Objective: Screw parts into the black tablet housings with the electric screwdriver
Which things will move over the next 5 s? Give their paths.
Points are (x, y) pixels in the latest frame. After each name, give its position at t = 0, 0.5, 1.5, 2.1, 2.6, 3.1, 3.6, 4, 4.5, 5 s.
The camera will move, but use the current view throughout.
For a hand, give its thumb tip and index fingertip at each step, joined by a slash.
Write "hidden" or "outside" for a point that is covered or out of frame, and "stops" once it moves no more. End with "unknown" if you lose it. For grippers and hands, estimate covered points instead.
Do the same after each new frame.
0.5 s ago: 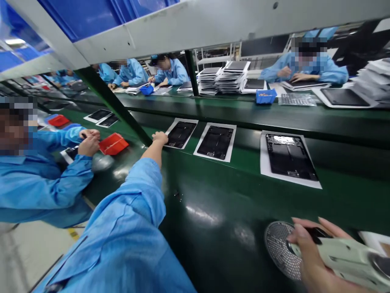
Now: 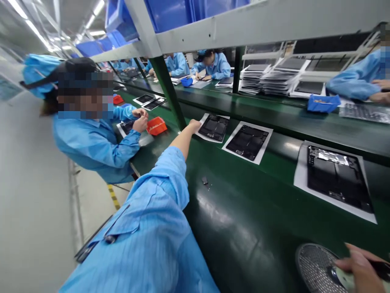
pale green electric screwdriver: outside outside outside outside outside outside outside (378, 237) (370, 233) (368, 232)
black tablet housing on white sheet: (214, 127) (229, 137) (246, 239) stops
small black wired part: hidden hidden hidden (203, 175) (201, 173) (280, 210) hidden hidden hidden hidden
left hand: (208, 122)/(204, 123) (213, 145)/(217, 142) (207, 177)/(206, 172) (204, 179)/(204, 175) (204, 177)/(202, 174) (288, 219)/(286, 224) (291, 223)/(286, 224) (292, 221)/(294, 226) stops

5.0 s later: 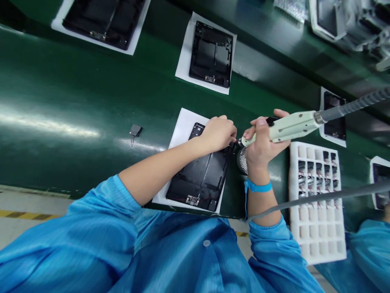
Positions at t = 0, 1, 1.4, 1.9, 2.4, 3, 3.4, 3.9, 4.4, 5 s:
pale green electric screwdriver: (291, 127) (301, 144) (303, 145) (301, 145) (300, 126) (280, 125) (297, 131) (296, 133) (292, 130) (275, 127)
left hand: (230, 137)/(231, 140) (223, 135)/(221, 138) (224, 135)/(221, 139) (223, 135)/(222, 138) (223, 134)/(222, 138) (224, 135)/(223, 140) (227, 145)/(228, 146) (226, 147)/(223, 147) (224, 149)/(232, 137) (220, 144)/(224, 137)
right hand: (263, 117)/(273, 114) (276, 133)/(284, 130) (276, 132)/(284, 130) (274, 132)/(284, 130) (270, 115)/(280, 111) (252, 115)/(263, 113) (266, 118)/(278, 114) (260, 119)/(273, 116) (262, 117)/(273, 115) (246, 115)/(258, 115)

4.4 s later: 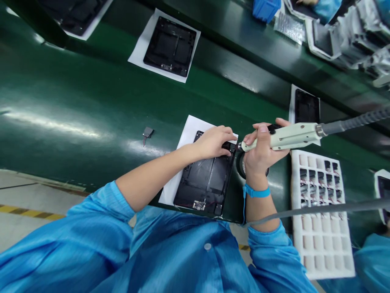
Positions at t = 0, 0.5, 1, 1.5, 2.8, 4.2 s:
pale green electric screwdriver: (291, 137) (275, 134) (294, 150) (285, 149) (297, 154) (304, 154)
black tablet housing on white sheet: (205, 175) (205, 175) (205, 175) (203, 173) (210, 47) (210, 47)
black tablet housing on white sheet: (170, 46) (170, 46) (170, 46) (170, 46) (132, 32) (202, 171)
right hand: (263, 124)/(274, 123) (249, 122)/(260, 123) (280, 137)/(276, 134) (275, 142)/(273, 139) (281, 141)/(280, 142) (281, 142)/(286, 139)

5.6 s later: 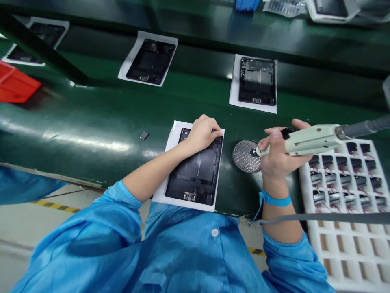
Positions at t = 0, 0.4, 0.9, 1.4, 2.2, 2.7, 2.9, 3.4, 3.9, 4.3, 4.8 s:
pale green electric screwdriver: (308, 141) (307, 135) (264, 111) (256, 112) (294, 136) (301, 124) (263, 109) (260, 108) (244, 116) (300, 142) (305, 140)
left hand: (220, 132)/(219, 138) (221, 135)/(221, 138) (225, 135)/(225, 137) (223, 134)/(223, 138) (228, 136)/(225, 136) (223, 134)/(222, 137) (223, 133)/(223, 137) (221, 132)/(224, 136) (219, 133)/(221, 136) (163, 166)/(162, 157) (180, 185)/(178, 171)
right hand: (275, 130)/(289, 123) (273, 124)/(288, 117) (235, 111)/(250, 97) (229, 109)/(244, 99) (264, 127)/(280, 122) (263, 114)/(282, 100) (237, 106)/(251, 96) (230, 108)/(246, 96) (218, 109)/(234, 107) (269, 127)/(284, 126) (272, 128)/(284, 124)

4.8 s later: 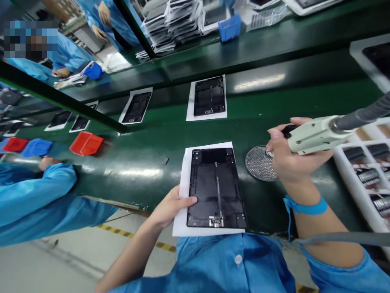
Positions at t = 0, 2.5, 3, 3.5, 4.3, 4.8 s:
pale green electric screwdriver: (312, 136) (306, 134) (305, 131) (302, 131) (307, 131) (300, 132)
black tablet housing on white sheet: (214, 187) (144, 108) stops
small black wired part: (166, 161) (166, 161) (165, 157) (224, 143) hidden hidden
left hand: (198, 200)/(196, 187) (194, 190)/(195, 179) (170, 161)/(168, 158) (224, 142)/(222, 145) (231, 140)/(231, 143) (234, 141)/(234, 145)
right hand: (271, 131)/(285, 124) (269, 131)/(278, 125) (270, 128)/(281, 122) (270, 129)/(278, 130) (271, 129)/(283, 121) (266, 130)/(279, 122)

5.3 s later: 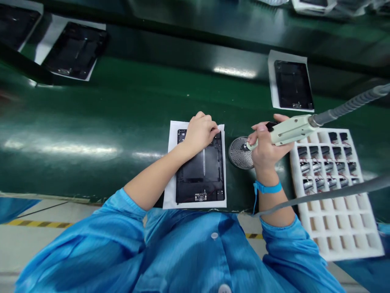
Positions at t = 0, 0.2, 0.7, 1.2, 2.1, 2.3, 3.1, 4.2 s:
pale green electric screwdriver: (288, 132) (310, 120) (265, 108) (266, 108) (301, 131) (296, 135) (286, 133) (258, 105)
right hand: (263, 124)/(275, 118) (268, 112)/(285, 103) (240, 104)/(248, 98) (240, 104)/(250, 97) (266, 121)/(278, 117) (266, 126)/(277, 122) (259, 127)/(273, 122) (232, 102)/(243, 98)

